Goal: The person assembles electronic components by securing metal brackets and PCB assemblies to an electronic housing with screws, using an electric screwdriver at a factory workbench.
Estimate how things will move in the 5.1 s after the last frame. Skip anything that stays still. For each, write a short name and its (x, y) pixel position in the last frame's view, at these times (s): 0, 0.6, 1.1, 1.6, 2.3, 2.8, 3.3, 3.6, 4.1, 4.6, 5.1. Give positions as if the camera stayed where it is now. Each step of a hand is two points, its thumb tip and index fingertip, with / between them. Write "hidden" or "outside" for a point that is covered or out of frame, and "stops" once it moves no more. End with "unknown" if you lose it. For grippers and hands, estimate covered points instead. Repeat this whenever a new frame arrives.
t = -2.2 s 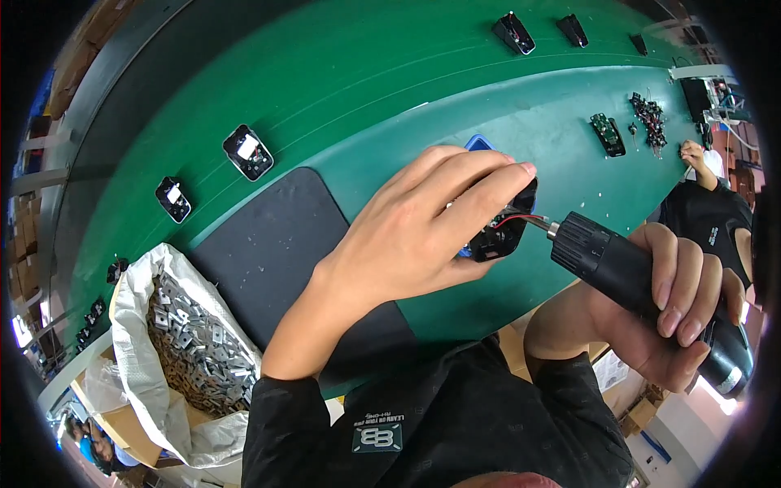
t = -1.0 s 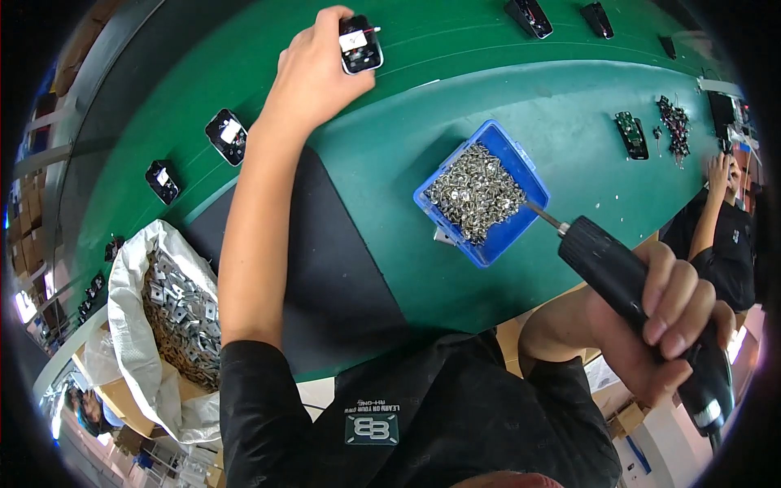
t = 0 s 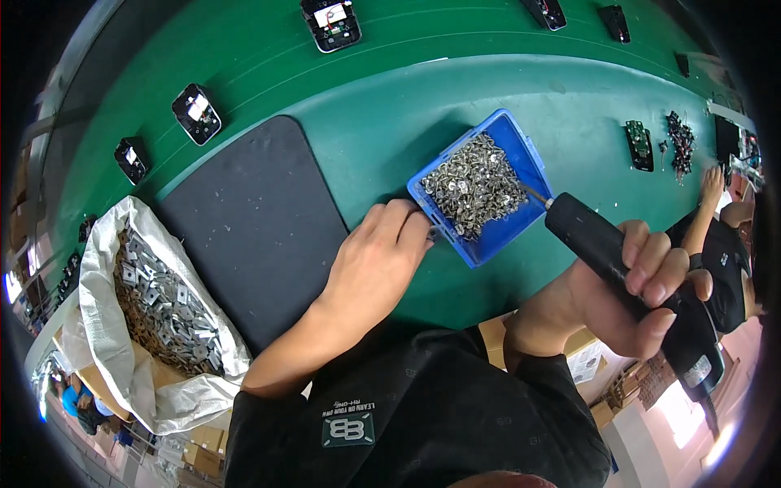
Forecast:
black electric screwdriver: (637, 281) (624, 333) (623, 317) (623, 313) (657, 330) (653, 333) (625, 339) (607, 349) (601, 359) (599, 370) (593, 373)
black electronic housing: (545, 11) (545, 11) (545, 11) (538, 11) outside outside (337, 170) (339, 182) (352, 170) (337, 184) (337, 184)
square metal bracket: (432, 233) (409, 74) outside outside outside hidden hidden hidden hidden hidden hidden
small silver screw: hidden (512, 240) (536, 229) (537, 224) (580, 229) (575, 233) (504, 260) (480, 275) (477, 286) (473, 295) (475, 297)
left hand: (420, 246)/(421, 229) (397, 87)/(387, 77) outside outside outside outside (343, 157)/(344, 118) (348, 203)/(323, 178) (366, 196)/(353, 183) (324, 239)/(326, 171) (285, 191)/(264, 145)
right hand: (662, 335)/(709, 284) (634, 400)/(680, 362) (623, 379)/(670, 357) (619, 376)/(671, 348) (633, 384)/(685, 349) (630, 376)/(672, 349) (634, 393)/(679, 346) (621, 402)/(667, 356) (615, 411)/(665, 363) (610, 418)/(665, 374) (604, 418)/(654, 373)

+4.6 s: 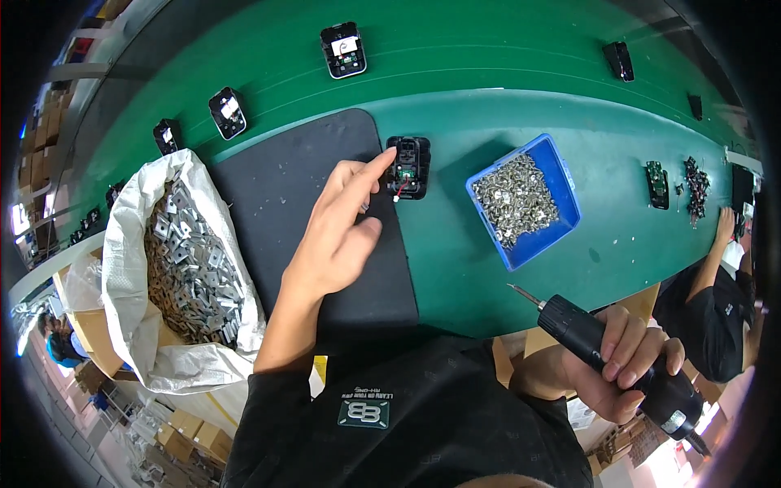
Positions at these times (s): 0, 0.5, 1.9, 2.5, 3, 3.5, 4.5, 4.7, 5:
black electric screwdriver: (619, 360) (613, 365) (617, 365) (654, 370) (650, 387) (613, 362) (609, 365) (610, 339) (577, 276)
square metal bracket: hidden hidden (405, 161) (412, 163) (412, 163) (412, 163) (412, 163) (412, 163) (420, 170)
small silver screw: (511, 287) (511, 290) (522, 289) hidden hidden (495, 297) (486, 286) (478, 260) (440, 194)
left hand: (380, 223)/(395, 161) (350, 175)/(341, 129) (395, 165)/(390, 155) (395, 222)/(396, 184) (473, 288)/(481, 267) (489, 305)/(492, 283) (462, 299)/(464, 227) (403, 216)/(393, 115) (414, 206)/(422, 141)
right hand: (630, 405)/(677, 362) (624, 407)/(667, 365) (625, 413)/(668, 368) (626, 410)/(671, 369) (614, 422)/(664, 372) (628, 435)/(682, 389) (625, 447)/(672, 412) (638, 421)/(684, 380) (610, 342)/(669, 287)

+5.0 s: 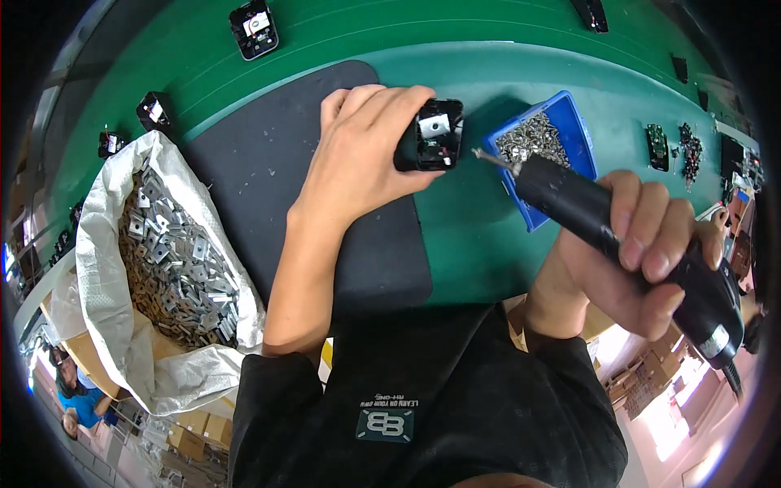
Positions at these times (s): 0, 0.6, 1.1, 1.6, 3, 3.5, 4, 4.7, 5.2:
black electric screwdriver: (628, 244) (587, 174) (578, 168) (672, 278) (676, 269) (735, 207) hidden hidden hidden
black electronic housing: (432, 135) (436, 136) (437, 134) (443, 72) outside stops
square metal bracket: (434, 126) (436, 126) (438, 123) (441, 62) outside stops
small silver screw: (477, 152) (433, 125) hidden hidden hidden hidden hidden hidden hidden
left hand: (422, 166)/(433, 94) (432, 171)/(442, 96) (434, 170)/(443, 95) (433, 105)/(416, 35) (159, 174)/(148, 174) (154, 150)/(153, 144) (158, 198)/(137, 181) (167, 198)/(144, 185) (167, 202)/(150, 189)
right hand: (663, 310)/(710, 260) (620, 213)/(680, 138) (588, 214)/(640, 167) (691, 340)/(739, 275) (694, 296)/(715, 248) (744, 220)/(735, 140) unknown

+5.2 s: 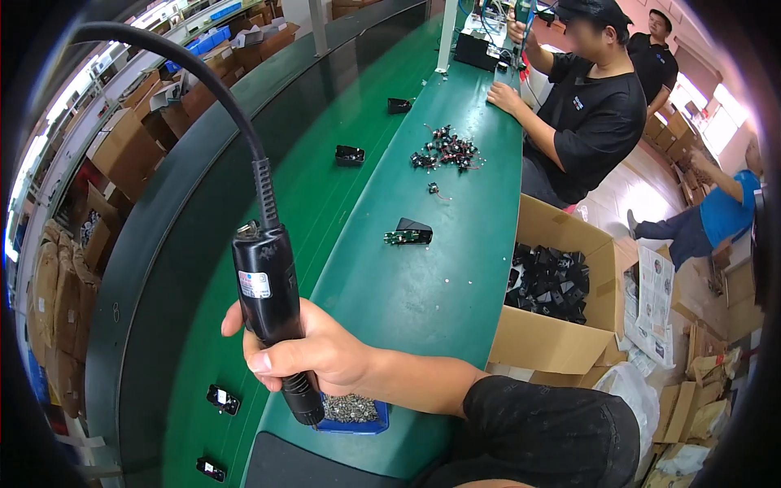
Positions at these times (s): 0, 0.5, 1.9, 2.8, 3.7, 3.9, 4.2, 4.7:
black electric screwdriver: (276, 323) (273, 322) (272, 327) (275, 324) (282, 313) (284, 310) (284, 315) (291, 316)
right hand: (258, 366)/(228, 324) (254, 366)/(227, 322) (251, 369)/(226, 330) (254, 371)/(228, 328) (262, 356)/(233, 318) (263, 355)/(234, 316) (261, 355)/(235, 317) (283, 324)/(240, 283)

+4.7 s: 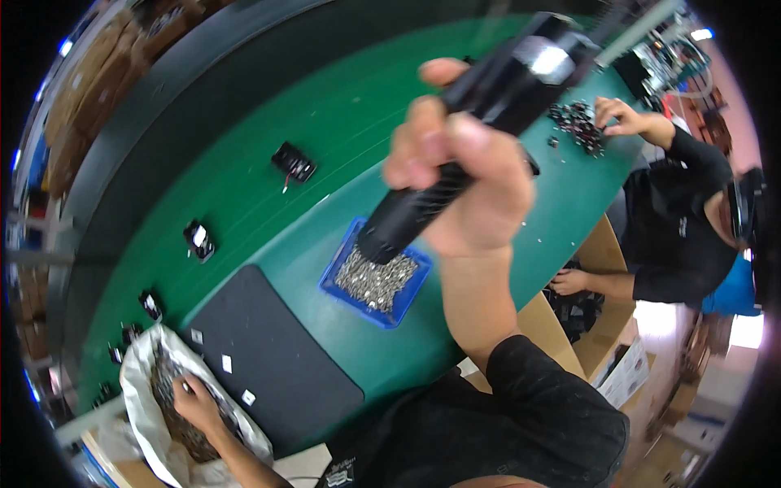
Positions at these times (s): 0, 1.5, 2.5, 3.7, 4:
black electric screwdriver: (476, 134) hidden (513, 133) (519, 124) (521, 123)
left hand: (184, 378)/(186, 382) (258, 356)/(222, 332) (306, 343)/(290, 317) (183, 399)/(167, 389) (176, 403)/(171, 382)

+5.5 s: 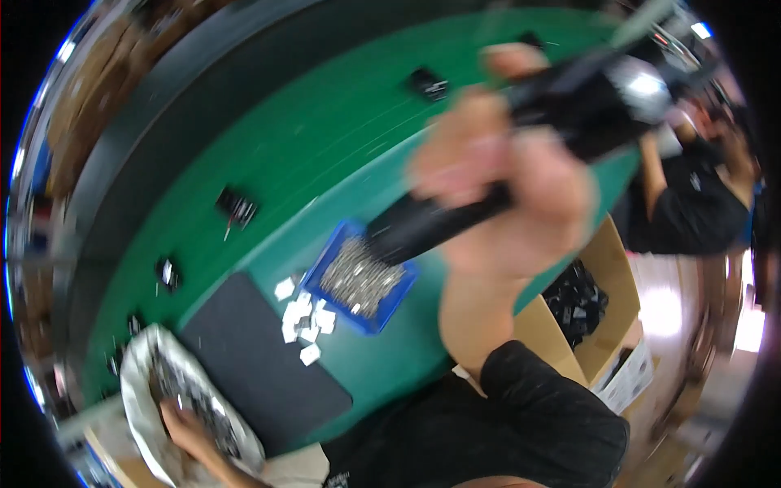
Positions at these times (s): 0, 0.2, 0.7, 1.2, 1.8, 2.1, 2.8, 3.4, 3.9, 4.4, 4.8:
black electric screwdriver: (512, 152) (476, 187) (483, 188) (473, 209) (405, 214) (420, 214) (423, 214) (432, 247) (473, 260) (495, 278) (474, 283)
black electronic housing: (237, 206) (237, 206) (237, 206) (237, 206) (237, 206) (237, 206) (220, 225) (233, 308) (237, 315) stops
square metal bracket: hidden hidden hidden hidden (241, 290) (200, 260) (220, 218) (237, 300) (236, 310) stops
left hand: (176, 409)/(168, 400) (185, 380)/(182, 372) (301, 304)/(293, 279) (311, 305)/(307, 282) (249, 290)/(247, 280) (204, 264)/(200, 249) (222, 221)/(208, 216) (228, 302)/(220, 290) (365, 288)/(361, 288) (374, 287)/(374, 276) (366, 284)/(369, 267)
right hand: (529, 176)/(488, 58) (585, 150)/(517, 45) (597, 151)/(570, 103) (609, 118)/(532, 21) (393, 201)/(404, 137) (416, 196)/(426, 133) (422, 200)/(433, 137) (467, 246)/(471, 171) (511, 271)/(523, 184) (545, 315)/(566, 231) (531, 330)/(553, 243)

